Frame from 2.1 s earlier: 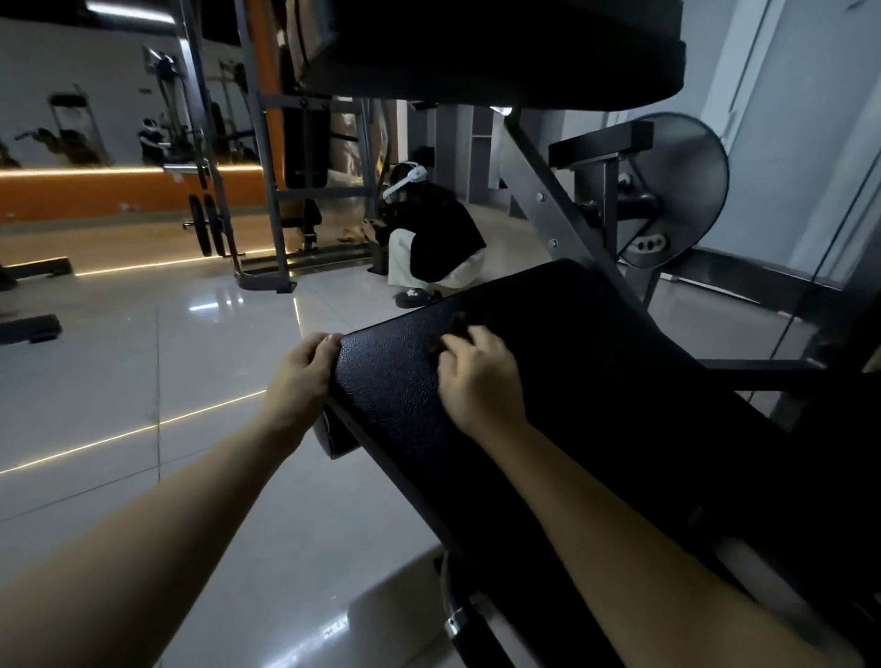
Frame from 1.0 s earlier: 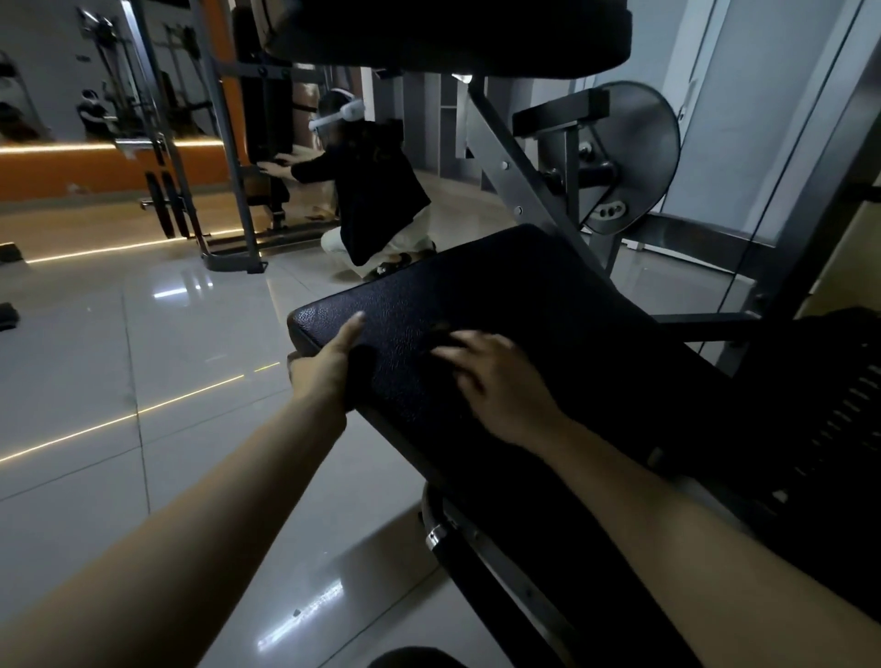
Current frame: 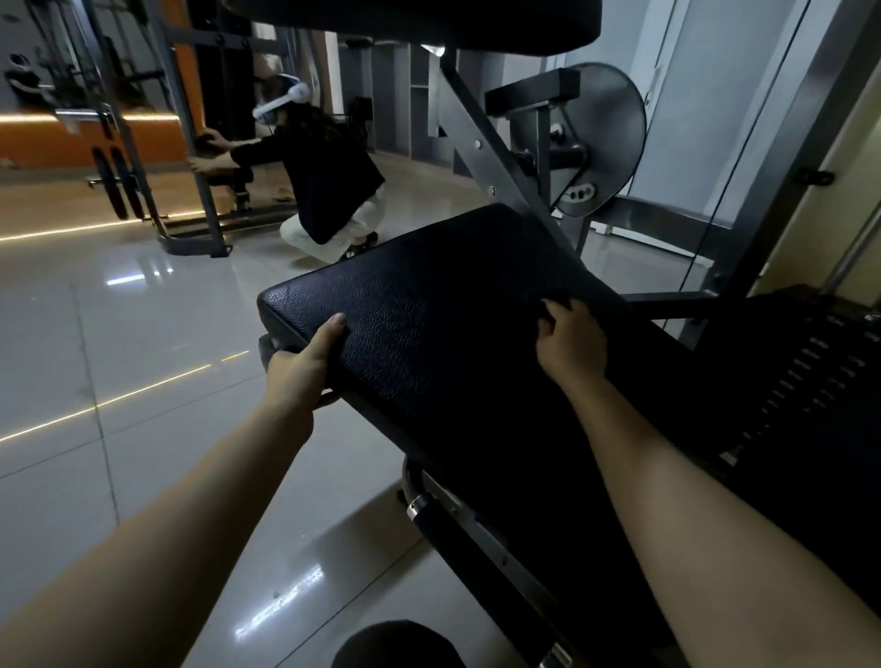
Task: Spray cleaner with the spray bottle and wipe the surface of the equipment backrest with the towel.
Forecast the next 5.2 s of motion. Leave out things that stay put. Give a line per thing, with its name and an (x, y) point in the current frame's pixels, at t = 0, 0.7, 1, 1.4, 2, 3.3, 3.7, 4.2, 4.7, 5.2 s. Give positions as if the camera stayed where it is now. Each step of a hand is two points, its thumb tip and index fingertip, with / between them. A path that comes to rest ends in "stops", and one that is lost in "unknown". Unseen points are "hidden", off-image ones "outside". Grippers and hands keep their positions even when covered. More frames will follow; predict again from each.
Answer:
dark red towel: (553, 310) (582, 459) (635, 513) (572, 439) (622, 465) (539, 405) (583, 334) (485, 342) (478, 257) (459, 358)
left hand: (343, 317)/(331, 334) (364, 337)/(349, 351) (362, 338)/(349, 355) (360, 338)/(347, 353) (362, 342)/(350, 361) (357, 340)/(352, 361) (359, 341)/(353, 364) (362, 346)/(357, 383) (365, 346)/(359, 385) (364, 350)/(350, 394)
right hand: (542, 321)/(543, 302) (553, 462)/(552, 431) (605, 531)/(620, 496) (549, 450)/(565, 424) (594, 494)/(597, 451) (517, 423)/(524, 390) (567, 345)/(577, 339) (508, 300)/(488, 300) (509, 155)/(499, 155) (444, 376)/(473, 341)

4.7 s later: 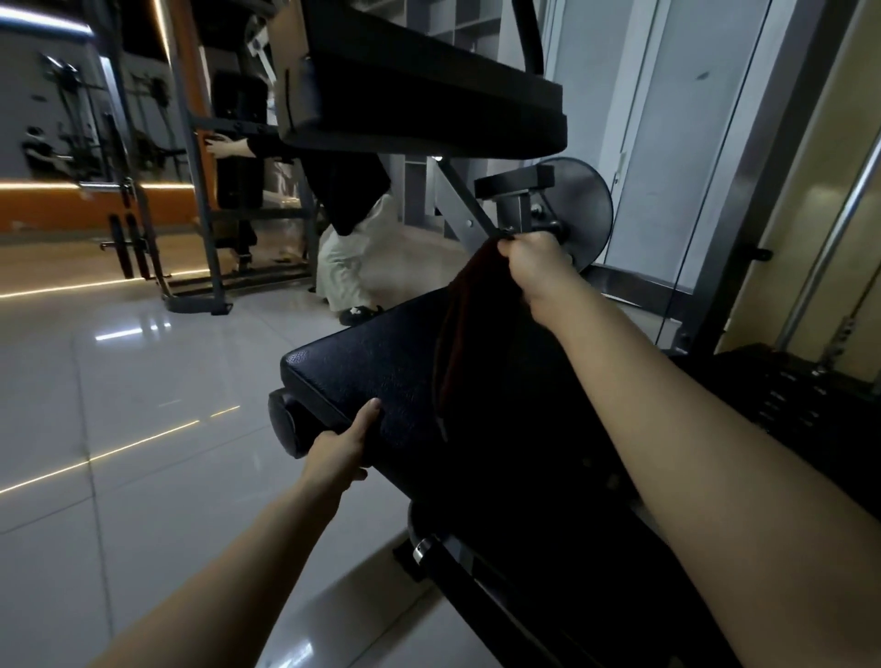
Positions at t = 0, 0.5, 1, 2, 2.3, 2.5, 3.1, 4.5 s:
dark red towel: (475, 324) (459, 410) (424, 382) (509, 453) (418, 420) (547, 519) (421, 424) (424, 302)
left hand: (378, 399)/(369, 435) (377, 403)/(360, 444) (323, 326)/(310, 338) (322, 350)/(306, 348) (322, 348)/(303, 347) (314, 358)/(297, 357) (311, 362)/(299, 355) (394, 308)/(375, 325)
right hand: (499, 246)/(491, 244) (447, 426)/(471, 395) (380, 386)/(401, 359) (463, 445)/(519, 426) (395, 442)/(432, 397) (503, 544)/(564, 492) (407, 439)/(443, 401) (420, 304)/(426, 288)

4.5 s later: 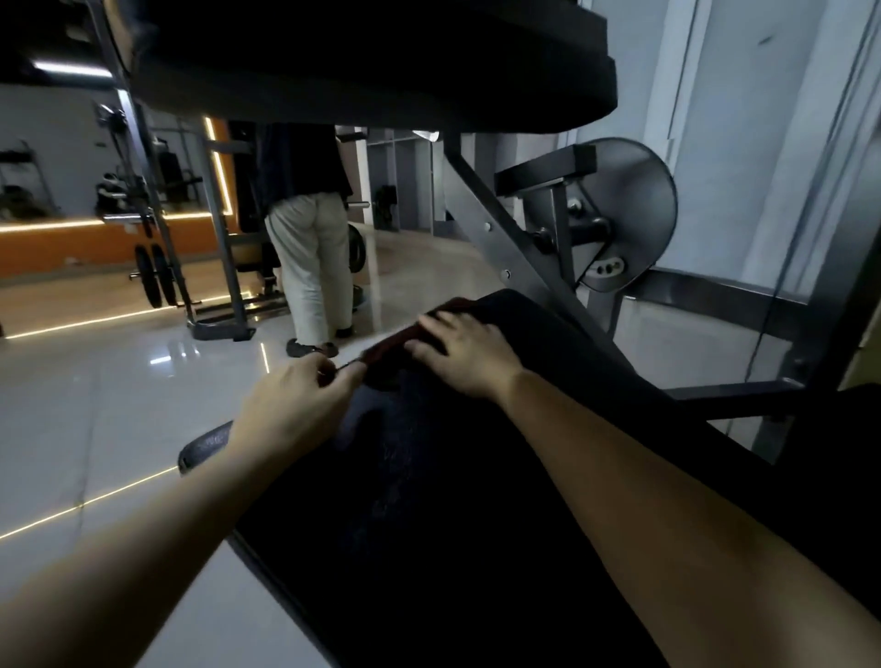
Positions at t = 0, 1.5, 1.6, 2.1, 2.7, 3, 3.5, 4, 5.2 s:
dark red towel: (420, 337) (585, 345) (593, 355) (489, 482) (663, 403) (573, 477) (808, 528) (640, 403) (698, 435)
left hand: (364, 354)/(343, 377) (399, 358)/(373, 365) (403, 361)/(374, 371) (401, 363)/(377, 363) (417, 369)/(383, 368) (414, 389)/(381, 380) (453, 406)/(437, 385) (465, 408)/(438, 380) (452, 403)/(437, 390)
right hand: (412, 342)/(424, 316) (564, 337)/(603, 341) (556, 351)/(597, 348) (431, 516)/(470, 444) (633, 390)/(683, 395) (506, 511)/(548, 464) (757, 502)/(831, 519) (605, 401)/(648, 395) (653, 438)/(683, 424)

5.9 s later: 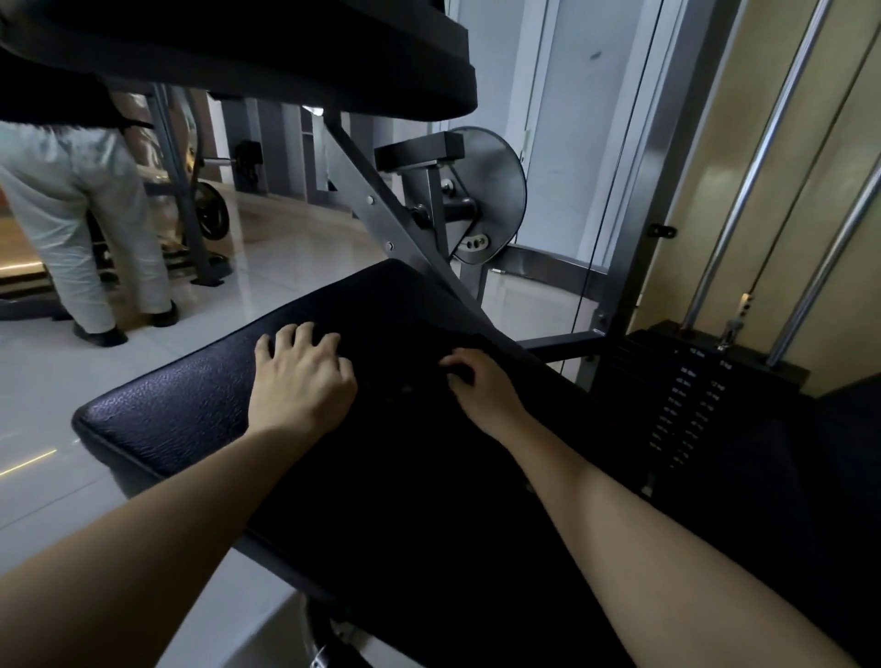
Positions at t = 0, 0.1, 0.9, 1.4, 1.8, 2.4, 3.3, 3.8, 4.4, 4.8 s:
dark red towel: (440, 365) (497, 374) (420, 350) (391, 336) (454, 329) (409, 283) (246, 352) (213, 360) (323, 333) (381, 327)
left hand: (338, 358)/(334, 344) (340, 360)/(334, 346) (348, 351)/(341, 348) (357, 336)/(342, 341) (256, 352)/(208, 334) (248, 345)/(224, 341) (144, 309)/(161, 327) (118, 303)/(147, 319) (123, 401)/(109, 381) (176, 366)/(143, 344)
right hand: (451, 375)/(443, 366) (496, 384)/(512, 371) (425, 370)/(440, 343) (375, 366)/(394, 357) (451, 320)/(491, 320) (397, 271)/(424, 269) (233, 402)/(208, 356) (203, 383)/(211, 339) (340, 371)/(346, 343) (386, 357)/(390, 325)

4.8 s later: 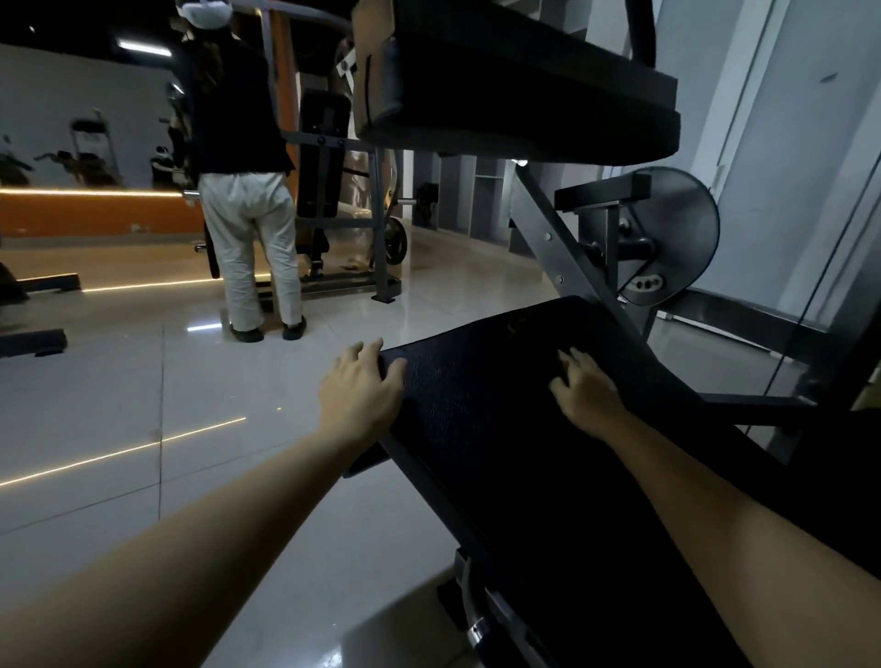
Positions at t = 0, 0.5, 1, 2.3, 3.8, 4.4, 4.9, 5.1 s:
dark red towel: (551, 351) (449, 377) (632, 360) (667, 532) outside outside outside outside
left hand: (399, 355)/(376, 336) (380, 378)/(381, 351) (379, 381)/(383, 351) (452, 439)/(442, 395) (450, 445)/(433, 404) outside outside (478, 603)/(494, 644)
right hand: (552, 379)/(558, 351) (449, 401)/(454, 381) (603, 366)/(609, 350) (660, 534)/(694, 508) outside outside outside (522, 627)/(553, 613)

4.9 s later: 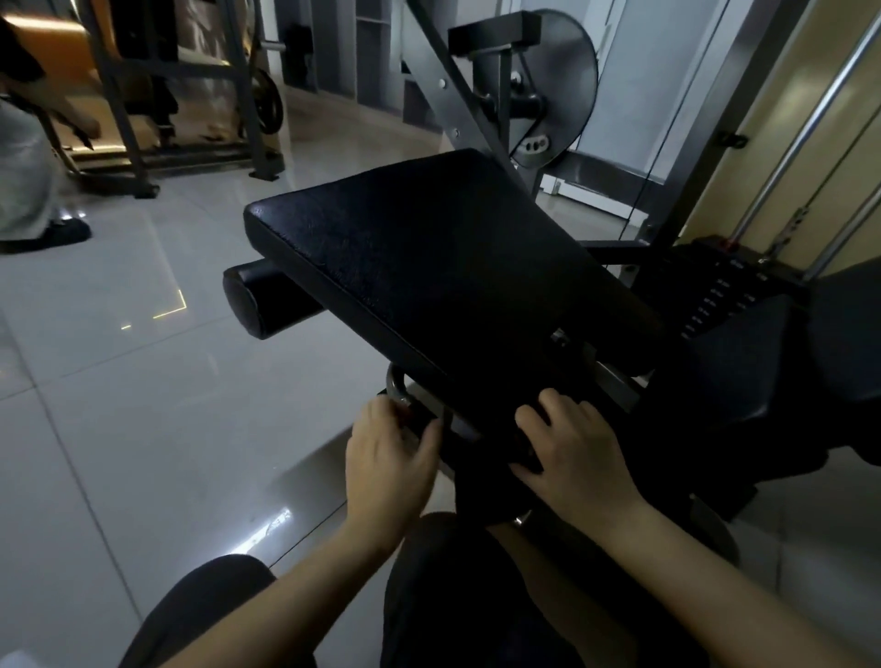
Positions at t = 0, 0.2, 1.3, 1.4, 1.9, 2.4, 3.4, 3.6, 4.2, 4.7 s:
dark red towel: (498, 461) (451, 417) (438, 399) (390, 385) (409, 363) (324, 276) (298, 222) (276, 182) (321, 176) (439, 147)
left hand: (438, 417)/(417, 421) (401, 391)/(415, 419) (401, 382)/(419, 423) (377, 374)/(393, 420) (385, 343)/(393, 350) (330, 269)/(337, 283) (354, 221)/(265, 197) (293, 183)/(272, 194) (333, 175)/(318, 191) (440, 156)/(433, 139)
right hand: (502, 459)/(523, 425) (436, 389)/(457, 380) (455, 405)/(453, 370) (404, 353)/(394, 321) (434, 368)/(428, 348) (337, 297)/(334, 270) (413, 256)/(416, 239) (461, 232)/(466, 220) (464, 245)/(463, 224) (470, 238)/(467, 219)

